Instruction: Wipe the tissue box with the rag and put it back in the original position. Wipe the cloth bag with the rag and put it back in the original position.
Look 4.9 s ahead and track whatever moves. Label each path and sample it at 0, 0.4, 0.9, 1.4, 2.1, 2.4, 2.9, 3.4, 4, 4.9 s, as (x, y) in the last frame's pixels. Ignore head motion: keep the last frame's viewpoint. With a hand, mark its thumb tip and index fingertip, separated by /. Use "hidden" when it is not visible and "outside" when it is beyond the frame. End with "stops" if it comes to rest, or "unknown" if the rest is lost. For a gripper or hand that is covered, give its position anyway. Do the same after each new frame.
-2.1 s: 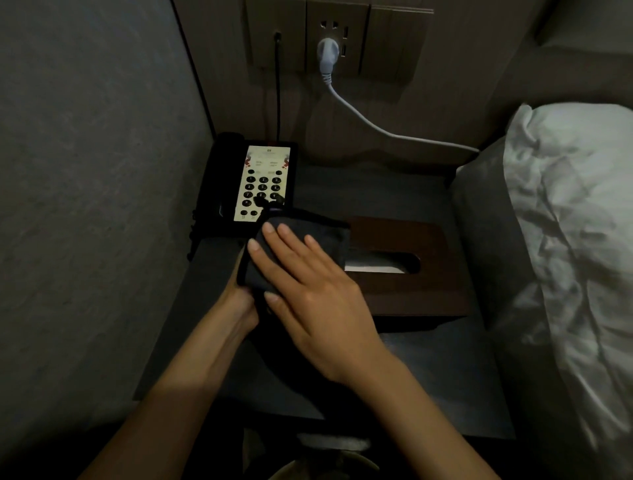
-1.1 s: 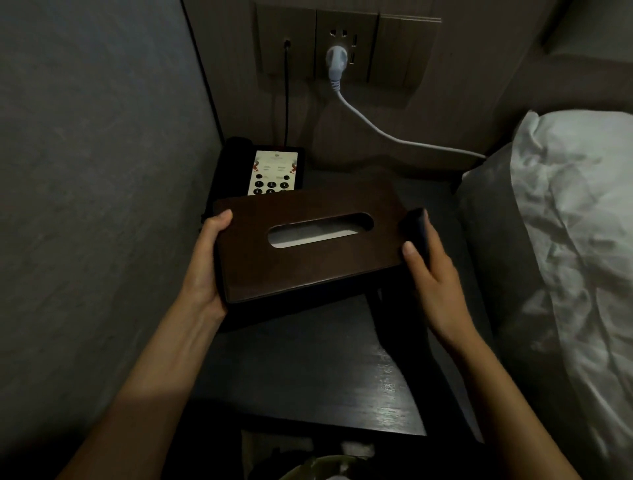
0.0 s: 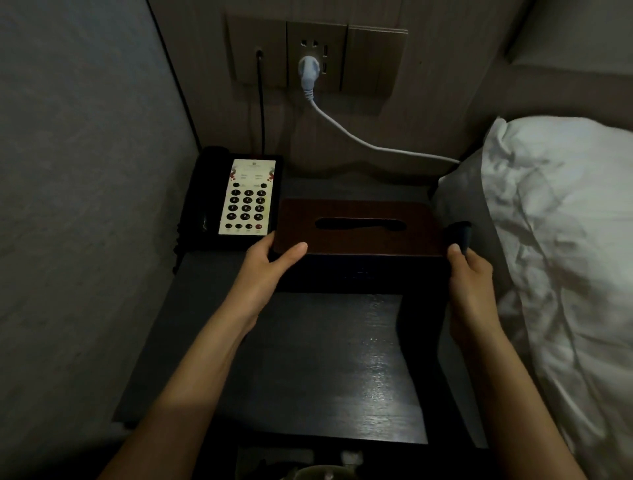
brown tissue box: (360, 240) (357, 245) (356, 239) (349, 198) (347, 182) stops
dark gray rag: (458, 238) (512, 252) (417, 314) (398, 275) (391, 261) (375, 275) (350, 349) (534, 426) outside (503, 366)
left hand: (308, 243)/(304, 228) (303, 256)/(288, 227) (270, 260)/(268, 240) (278, 234)/(271, 206) (291, 225)/(279, 192) (314, 238)/(304, 214) (353, 344)/(339, 303) (540, 415)/(542, 400) outside (470, 325)/(499, 312)
right hand: (452, 243)/(434, 256) (555, 245)/(535, 245) (427, 275)/(420, 277) (400, 242)/(408, 223) (395, 228)/(405, 207) (377, 244)/(392, 223) (379, 333)/(378, 288) outside outside outside

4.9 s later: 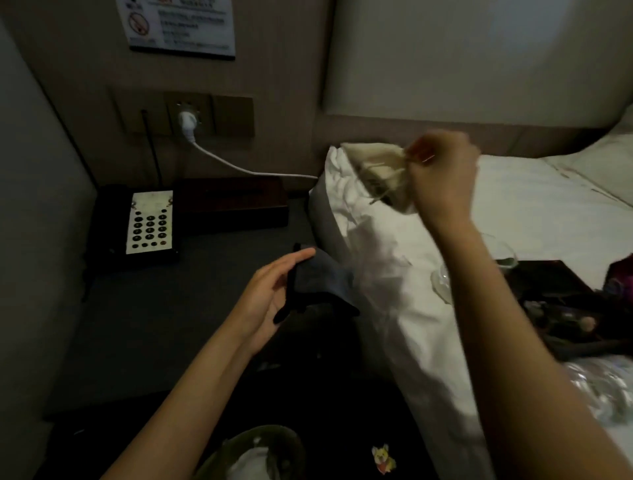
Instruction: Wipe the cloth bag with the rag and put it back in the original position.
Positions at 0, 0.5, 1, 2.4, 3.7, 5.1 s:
dark gray rag: (318, 282) (214, 316) (213, 318) (224, 263) (267, 240) (256, 246)
beige drawstring cloth bag: (382, 173) (199, 265) (209, 254) (167, 263) (215, 258) (213, 242)
left hand: (295, 262)/(314, 254) (198, 258)/(215, 258) (198, 241)/(219, 247) (139, 249)/(172, 245) (203, 256)/(218, 257) (219, 257)/(218, 246)
right hand: (420, 163)/(404, 149) (234, 257)/(232, 251) (241, 257)/(228, 261) (229, 255)/(219, 251) (270, 242)/(266, 220) (256, 247)/(245, 233)

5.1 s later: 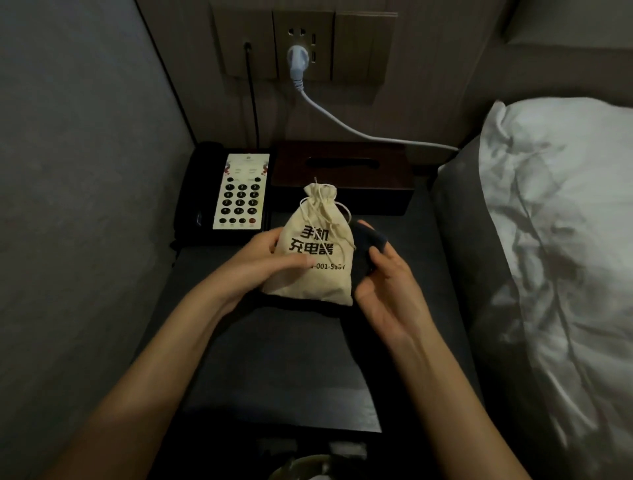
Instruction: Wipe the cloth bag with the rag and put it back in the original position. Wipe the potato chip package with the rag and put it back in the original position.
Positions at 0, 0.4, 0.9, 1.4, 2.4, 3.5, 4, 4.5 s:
dark gray rag: (366, 247) (356, 248) (354, 247) (352, 248) (331, 296) outside outside (414, 372)
beige drawstring cloth bag: (315, 250) (288, 143) (290, 119) (296, 118) (287, 124) stops
left hand: (316, 259)/(316, 239) (279, 155)/(274, 138) (282, 121)/(277, 116) (282, 117)/(279, 111) (326, 290)/(336, 284) outside outside (355, 307)/(418, 326)
right hand: (365, 249)/(353, 226) (375, 244)/(368, 220) (376, 242)/(365, 218) (372, 245)/(362, 222) (354, 279)/(338, 255) unknown

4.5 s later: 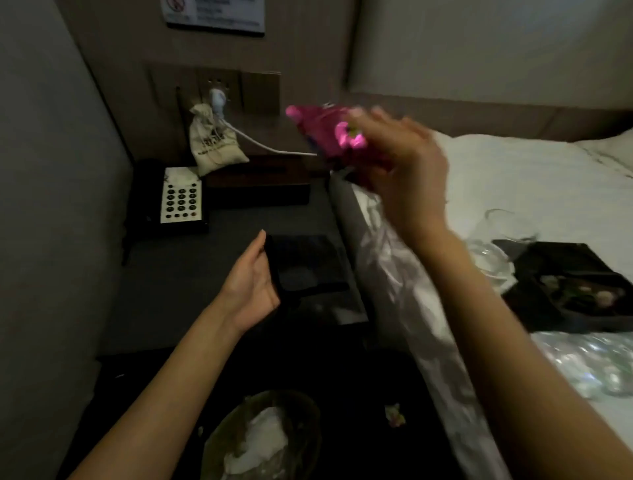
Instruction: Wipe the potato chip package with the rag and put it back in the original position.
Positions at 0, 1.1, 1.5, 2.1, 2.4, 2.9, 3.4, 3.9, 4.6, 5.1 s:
dark gray rag: (305, 265) (239, 254) (255, 244) (275, 233) (284, 227) (287, 202) (296, 203) (283, 207) (231, 231) (258, 220)
pink potato chip bag: (341, 139) (230, 213) (261, 225) (258, 218) (226, 200) (244, 227) (243, 235) (246, 250) (226, 223) (226, 195)
left hand: (268, 233)/(304, 241) (194, 211)/(208, 209) (225, 218)/(216, 211) (269, 253)/(252, 200) (237, 221)/(221, 188) (236, 225)/(253, 230) (242, 233)/(255, 238) (247, 237)/(260, 249) (205, 220)/(228, 229) (200, 205)/(229, 214)
right hand: (354, 166)/(350, 117) (283, 235)/(284, 226) unknown

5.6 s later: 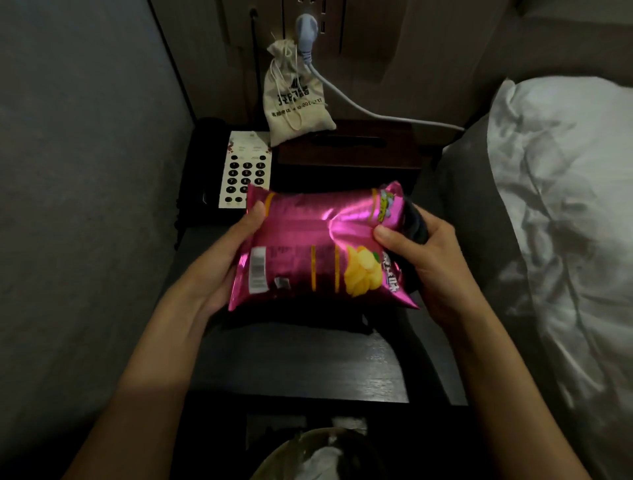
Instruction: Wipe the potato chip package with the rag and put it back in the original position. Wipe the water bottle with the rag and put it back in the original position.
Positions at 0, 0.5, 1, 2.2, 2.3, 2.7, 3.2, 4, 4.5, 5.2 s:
dark gray rag: (413, 233) (374, 219) (324, 230) (347, 312) (351, 314) (385, 263) (379, 259) (371, 251) (375, 308) outside
pink potato chip bag: (321, 247) (319, 248) (318, 213) (333, 223) (329, 230) (343, 116) (379, 82) (369, 83) stops
left hand: (273, 214)/(296, 218) (299, 218)/(310, 217) (267, 209)/(285, 200) (278, 206)/(299, 207) (290, 220)/(296, 205) (318, 129)/(304, 103) (354, 88)/(345, 69) (333, 162)/(311, 160) (372, 301)/(381, 290) (623, 451)/outside
right hand: (376, 230)/(373, 209) (370, 223)/(376, 192) (301, 265)/(290, 212) (371, 223)/(347, 233) (371, 222)/(346, 235) (406, 232)/(394, 230) (400, 229)/(377, 229) (396, 229)/(368, 231) (405, 275)/(377, 263) outside

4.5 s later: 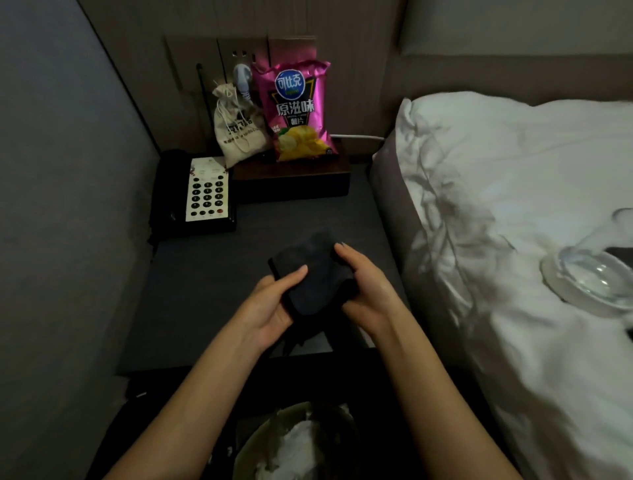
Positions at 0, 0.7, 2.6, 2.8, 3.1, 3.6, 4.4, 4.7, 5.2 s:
dark gray rag: (313, 277) (454, 338) hidden (341, 309) (273, 266) (307, 255) (318, 219) (336, 215) (334, 216)
clear water bottle with green cap: hidden outside (376, 442) (270, 318) (222, 263) (273, 245) (283, 239) (292, 256) (296, 264)
left hand: (308, 270)/(318, 264) (435, 314)/(454, 312) unknown
right hand: (330, 248)/(311, 243) (506, 309)/(495, 277) (323, 470)/(275, 399) (272, 398)/(221, 338) (315, 251)/(317, 229) (300, 231)/(275, 237) (307, 208)/(305, 197) (325, 201)/(311, 203) (337, 191)/(309, 192)

